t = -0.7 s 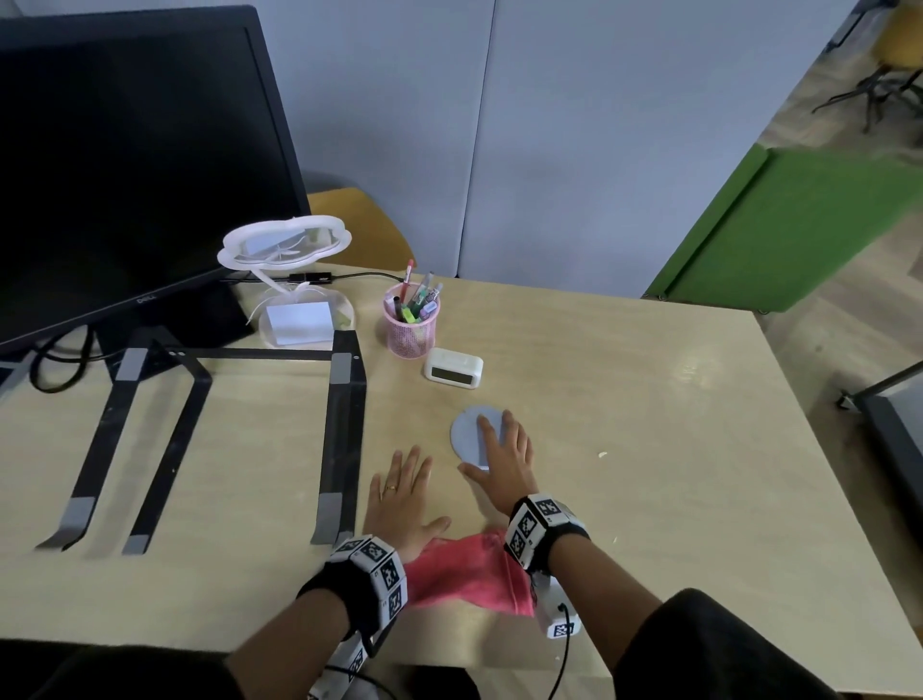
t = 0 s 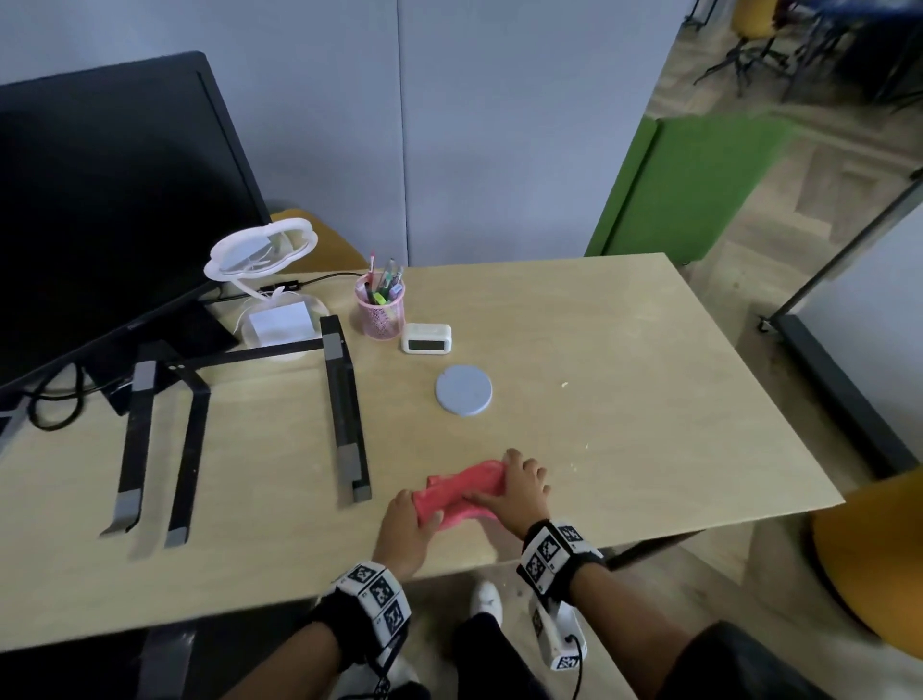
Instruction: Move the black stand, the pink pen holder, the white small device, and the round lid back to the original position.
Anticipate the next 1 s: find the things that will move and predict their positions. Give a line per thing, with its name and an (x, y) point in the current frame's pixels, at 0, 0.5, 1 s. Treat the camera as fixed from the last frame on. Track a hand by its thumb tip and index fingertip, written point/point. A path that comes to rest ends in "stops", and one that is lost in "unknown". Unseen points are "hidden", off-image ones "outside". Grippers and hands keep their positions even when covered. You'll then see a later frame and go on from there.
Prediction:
red cloth: (460, 494) (526, 483) (724, 465)
left hand: (439, 513)/(427, 510) (503, 489)/(489, 476) (696, 472)/(702, 470)
right hand: (463, 494)/(506, 460) (545, 483)/(551, 473) (739, 462)/(740, 439)

